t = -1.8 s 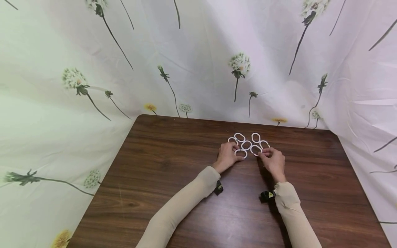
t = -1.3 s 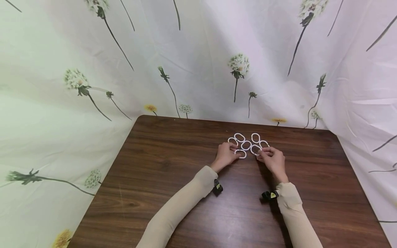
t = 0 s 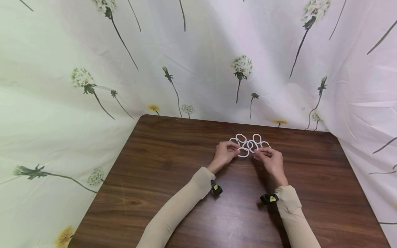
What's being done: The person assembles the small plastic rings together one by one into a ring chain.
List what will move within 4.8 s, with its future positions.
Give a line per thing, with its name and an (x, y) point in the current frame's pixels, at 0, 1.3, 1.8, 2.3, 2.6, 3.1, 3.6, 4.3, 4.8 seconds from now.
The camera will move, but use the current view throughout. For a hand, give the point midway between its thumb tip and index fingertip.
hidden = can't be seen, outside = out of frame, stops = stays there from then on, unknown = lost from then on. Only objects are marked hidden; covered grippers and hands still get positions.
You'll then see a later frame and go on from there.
white plastic ring: (243, 152) (244, 151) (244, 152) (244, 152) (242, 151) (239, 152) (241, 156) (238, 162) (236, 163)
white plastic ring: (252, 146) (248, 145) (248, 145) (247, 147) (247, 148) (250, 152) (248, 154) (245, 157) (243, 156)
right hand: (248, 150) (243, 150) (242, 150) (241, 152) (242, 152) (247, 151) (244, 150) (240, 152) (238, 151)

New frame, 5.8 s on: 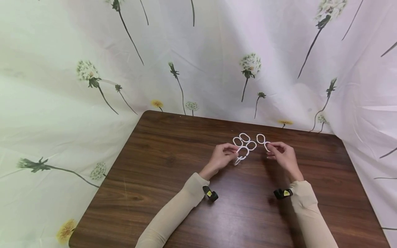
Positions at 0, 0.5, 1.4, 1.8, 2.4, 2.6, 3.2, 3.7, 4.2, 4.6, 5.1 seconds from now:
white plastic ring: (269, 147) (269, 147) (269, 147) (269, 147) (269, 147) (269, 147) (268, 148) (263, 149) (260, 152) (256, 153) (254, 154)
right hand: (260, 144) (262, 148) (264, 148) (263, 148) (262, 149) (262, 149) (262, 150) (260, 150) (257, 149) (254, 150) (251, 151)

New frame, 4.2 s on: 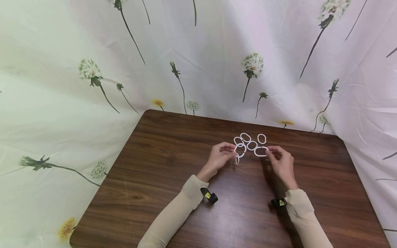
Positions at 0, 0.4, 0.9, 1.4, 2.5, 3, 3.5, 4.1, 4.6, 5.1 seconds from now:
white plastic ring: (237, 159) (237, 158) (238, 158) (239, 158) (239, 159) (240, 161) (239, 162) (241, 162) (245, 157) (242, 160)
white plastic ring: (261, 152) (258, 153) (255, 154) (252, 156) (249, 160) (250, 157) (251, 152) (251, 147) (250, 146) (248, 147)
right hand: (258, 149) (255, 150) (253, 151) (249, 153) (244, 156) (247, 154) (249, 149) (248, 146) stops

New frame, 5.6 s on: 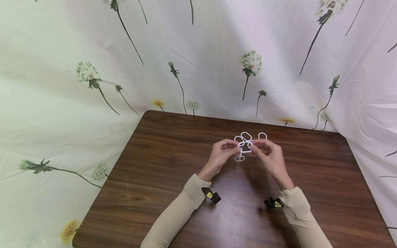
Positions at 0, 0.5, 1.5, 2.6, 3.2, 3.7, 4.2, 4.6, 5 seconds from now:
white plastic ring: (252, 145) (252, 145) (252, 145) (253, 144) (253, 147) (255, 151) (256, 153) (256, 153) (257, 149)
right hand: (243, 145) (249, 140) (249, 142) (244, 143) (243, 147) (246, 147) (251, 151) (251, 153) (252, 149)

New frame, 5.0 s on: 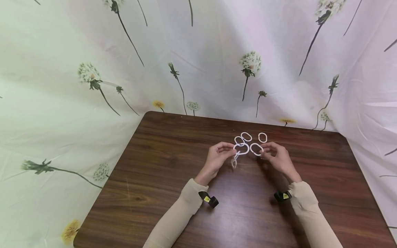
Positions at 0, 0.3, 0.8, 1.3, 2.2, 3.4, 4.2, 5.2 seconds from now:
white plastic ring: (234, 164) (236, 162) (237, 163) (237, 163) (237, 163) (239, 163) (234, 161) (243, 165)
white plastic ring: (236, 157) (238, 157) (238, 157) (239, 157) (239, 157) (241, 158) (236, 155) (244, 160)
white plastic ring: (241, 149) (242, 149) (243, 150) (243, 150) (243, 150) (243, 150) (239, 149) (246, 155)
white plastic ring: (257, 149) (256, 146) (255, 143) (253, 143) (247, 142) (242, 145) (251, 147) (252, 148)
right hand: (252, 149) (252, 147) (252, 145) (249, 145) (242, 146) (237, 149) (246, 144) (245, 143)

